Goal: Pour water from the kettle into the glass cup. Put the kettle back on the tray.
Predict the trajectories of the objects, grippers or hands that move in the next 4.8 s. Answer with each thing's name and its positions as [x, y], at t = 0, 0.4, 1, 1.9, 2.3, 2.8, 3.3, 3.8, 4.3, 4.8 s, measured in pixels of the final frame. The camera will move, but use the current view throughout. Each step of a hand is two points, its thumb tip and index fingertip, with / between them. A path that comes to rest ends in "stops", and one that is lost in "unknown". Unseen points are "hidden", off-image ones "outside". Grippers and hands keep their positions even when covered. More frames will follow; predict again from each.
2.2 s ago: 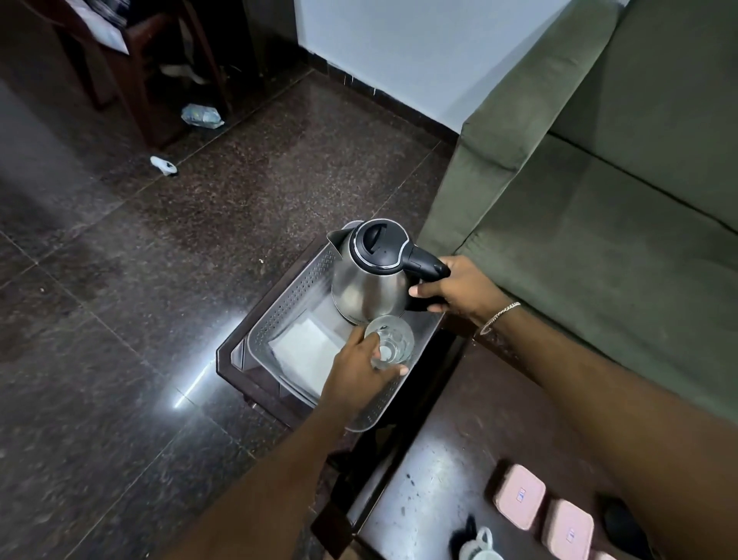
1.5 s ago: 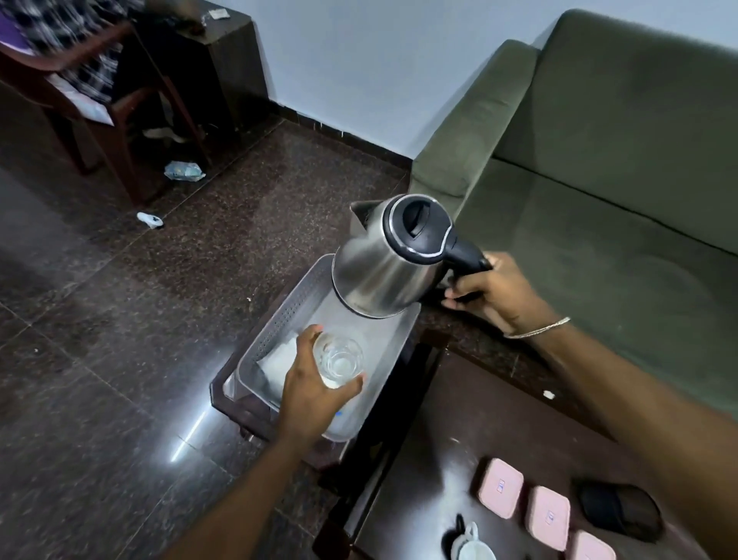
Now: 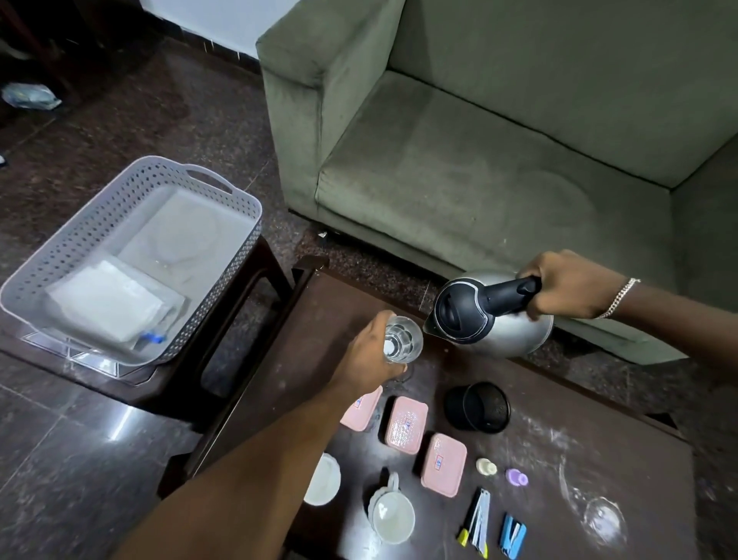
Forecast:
steel electric kettle: [490, 314] [490, 319] [490, 318] [495, 317] [494, 317] [493, 321] [512, 320] [386, 231] [161, 146] [151, 190]
left hand: [406, 370]/[395, 321] [410, 369]/[401, 321] [411, 374]/[401, 326] [409, 379]/[398, 330] [408, 378]/[398, 330] [409, 379]/[396, 327] [400, 363]/[382, 296] [266, 289]/[238, 221] [124, 281]/[93, 236] [110, 305]/[101, 257]
right hand: [534, 318]/[524, 308] [527, 314]/[519, 302] [517, 302]/[524, 297] [500, 294]/[502, 278] [502, 295]/[502, 279] [521, 306]/[524, 300] [565, 327]/[558, 318] [459, 236]/[477, 222] [209, 161]/[214, 147] [173, 201]/[179, 191]

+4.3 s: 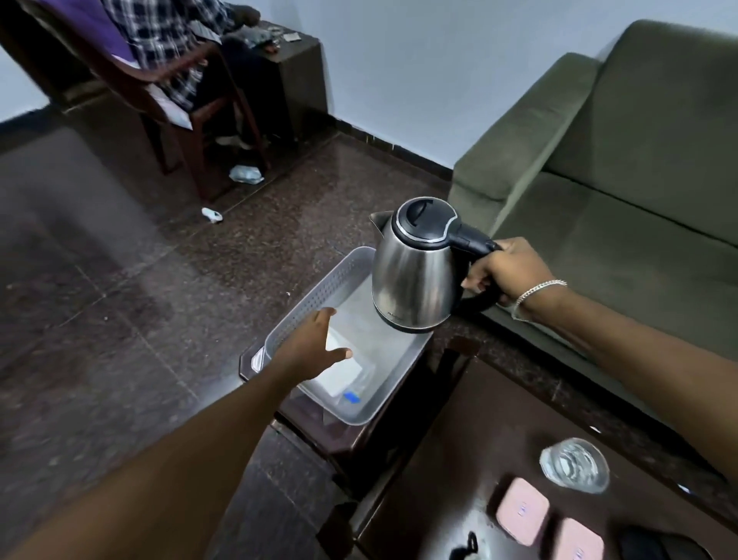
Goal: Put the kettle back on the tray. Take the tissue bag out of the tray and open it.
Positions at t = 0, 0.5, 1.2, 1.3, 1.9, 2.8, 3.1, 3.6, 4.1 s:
steel electric kettle: [417, 263] [379, 283] [376, 294] stops
clear zip bag with blue seal: [343, 373] [343, 373] [330, 369] [331, 369] [322, 365] [590, 453] outside outside outside
stack of white tissues: [338, 368] [338, 368] [325, 367] [326, 367] [326, 350] [540, 442] hidden hidden hidden
left hand: [352, 351]/[332, 311] [328, 364]/[323, 324] [308, 385]/[323, 359] [309, 380]/[320, 364] [299, 338]/[309, 337] [494, 400]/[470, 385] outside outside outside
right hand: [469, 287]/[477, 278] [408, 300]/[413, 292] [393, 311]/[419, 287] [403, 300]/[441, 273] [338, 375]/[348, 354] [640, 402]/[630, 383] outside outside outside

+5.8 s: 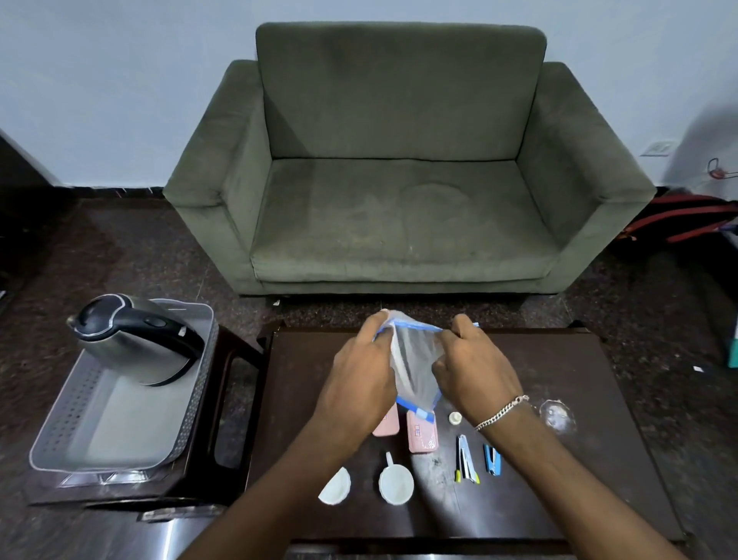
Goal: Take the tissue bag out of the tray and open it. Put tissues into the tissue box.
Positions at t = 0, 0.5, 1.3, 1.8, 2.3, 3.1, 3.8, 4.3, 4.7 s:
clear zip bag with blue seal: [414, 364] [406, 349] [389, 369] [390, 371] [381, 371] [351, 383] [364, 379] [354, 375] [332, 363]
stack of white tissues: [402, 364] [391, 332] [382, 361] [377, 361] [461, 344] [450, 370] [430, 367] stops
left hand: [375, 368]/[394, 335] [396, 389]/[422, 353] [387, 413]/[414, 349] [381, 426]/[404, 350] [355, 402]/[366, 342] [335, 412]/[338, 355] [347, 397]/[351, 346] [348, 361]/[338, 335] [316, 375]/[291, 357]
right hand: [444, 361]/[446, 353] [415, 376]/[406, 364] [404, 395]/[392, 370] [412, 394]/[404, 392] [478, 345]/[487, 302] [462, 373]/[458, 361] [429, 359]/[439, 339] [374, 394]/[369, 389] [369, 341]/[363, 336]

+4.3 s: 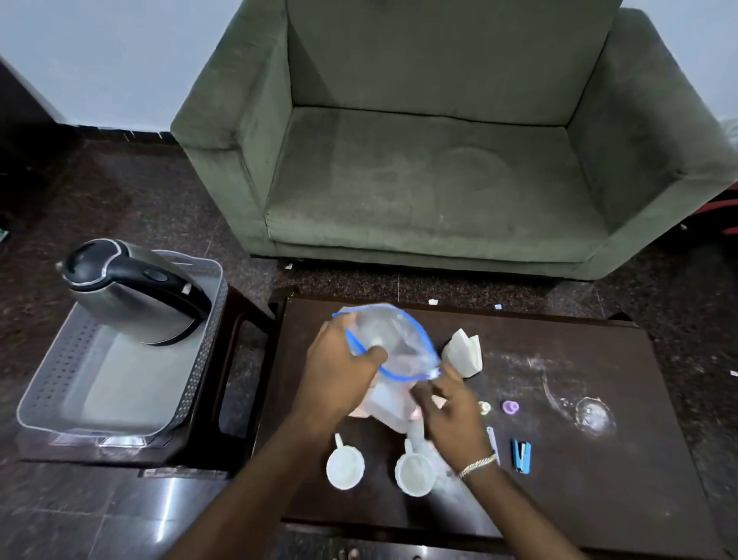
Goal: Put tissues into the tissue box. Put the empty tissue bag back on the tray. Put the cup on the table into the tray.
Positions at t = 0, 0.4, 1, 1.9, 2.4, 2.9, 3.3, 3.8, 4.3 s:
clear zip bag with blue seal: [390, 360] [370, 345] [264, 352] [96, 367] [91, 393] [116, 403] stops
left hand: [381, 343]/[371, 310] [345, 356]/[314, 332] [230, 386]/[216, 311] [51, 367]/[34, 368] [54, 376]/[65, 366] [99, 416]/[112, 380] [133, 366]/[120, 343] [354, 490]/[345, 434] [359, 495]/[356, 450]
right hand: [408, 383]/[402, 376] [412, 321]/[405, 314] [321, 318]/[336, 264] [161, 334]/[161, 346] [136, 389]/[116, 374] [141, 407]/[134, 397] [179, 396]/[161, 381] [392, 464]/[389, 443] [405, 500]/[402, 451]

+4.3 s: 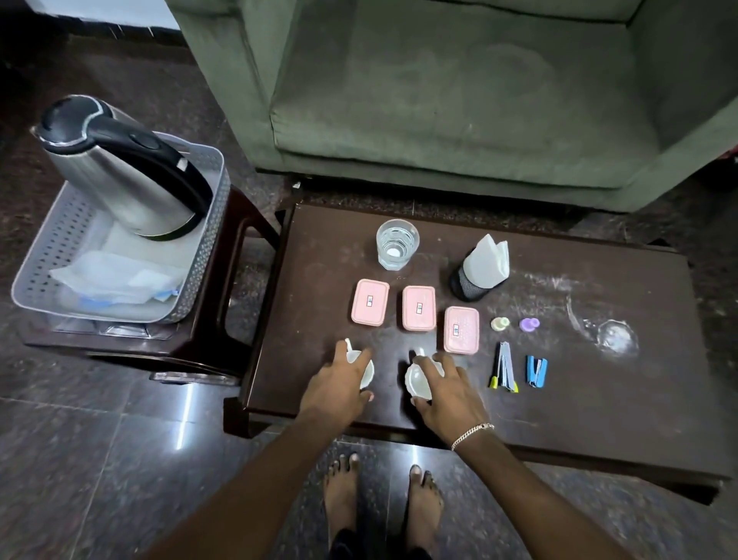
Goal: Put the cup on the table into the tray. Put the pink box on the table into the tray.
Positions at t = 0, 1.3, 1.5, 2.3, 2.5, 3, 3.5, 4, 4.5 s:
white teacup: [359, 368] [113, 254] [109, 252] [126, 249] [124, 249] [115, 246] stops
white teacup: [422, 378] [154, 237] [134, 239] [165, 250] [163, 250] [168, 243] stops
small pink box: [370, 301] [370, 301] [370, 301] [370, 301] [370, 301] [370, 301] [373, 301] [375, 304] [172, 246]
small pink box: [419, 308] [419, 308] [419, 308] [419, 308] [419, 308] [419, 308] [417, 306] [414, 308] [235, 266]
left hand: [370, 395]/[368, 354] [118, 279]/[110, 224] [110, 274]/[100, 230] [124, 271]/[105, 228] [129, 278]/[94, 218] [206, 244]/[189, 211] [372, 330]/[376, 274] [367, 323]/[380, 276] [164, 286]/[170, 209]
right hand: [416, 402]/[415, 358] [138, 257]/[141, 207] [120, 258]/[120, 213] [150, 268]/[160, 231] [149, 270]/[162, 218] [228, 263]/[245, 231] [417, 326]/[424, 288] [414, 335]/[414, 280] [202, 304]/[222, 238]

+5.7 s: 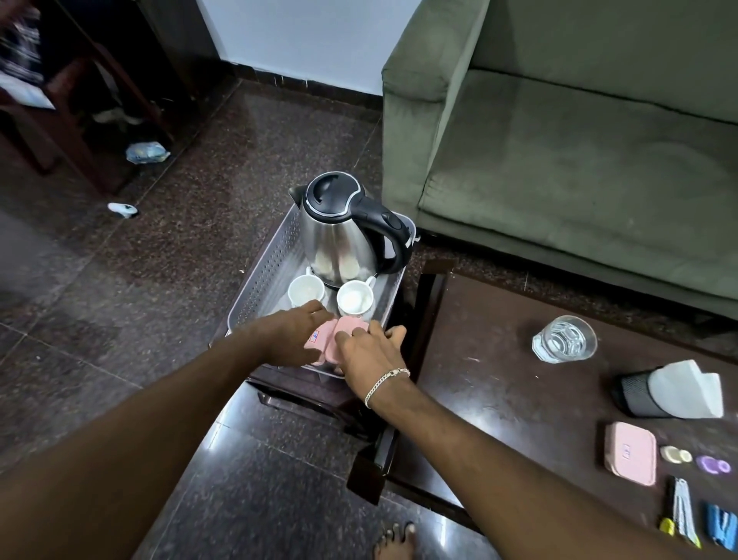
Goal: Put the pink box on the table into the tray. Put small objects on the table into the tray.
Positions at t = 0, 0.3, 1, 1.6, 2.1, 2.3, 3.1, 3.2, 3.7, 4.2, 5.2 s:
small pink box: [631, 451] [631, 451] [631, 451] [624, 451] [608, 445] [563, 400] [273, 321] [273, 322] [272, 320] [274, 322] hidden
grey and yellow stapler: [680, 512] [680, 512] [680, 512] [688, 506] [671, 509] [621, 468] [331, 354] [333, 358] [332, 356] [336, 347] [379, 360]
left hand: [318, 355]/[331, 317] [318, 360]/[324, 320] [446, 367]/[435, 335] [639, 500]/[649, 424] [619, 482]/[643, 419] [575, 449]/[601, 372] [257, 356]/[284, 287] [252, 354]/[282, 289] [267, 324]/[274, 299] [265, 337]/[271, 297] [636, 454]/[619, 415]
right hand: [348, 354]/[343, 347] [352, 354]/[344, 358] [491, 416]/[480, 402] [691, 509]/[706, 513] [663, 508]/[686, 536] [608, 466]/[627, 492] [332, 335]/[355, 316] [334, 337]/[356, 320] [341, 343]/[354, 327] [354, 339]/[354, 332] [671, 493]/[681, 496]

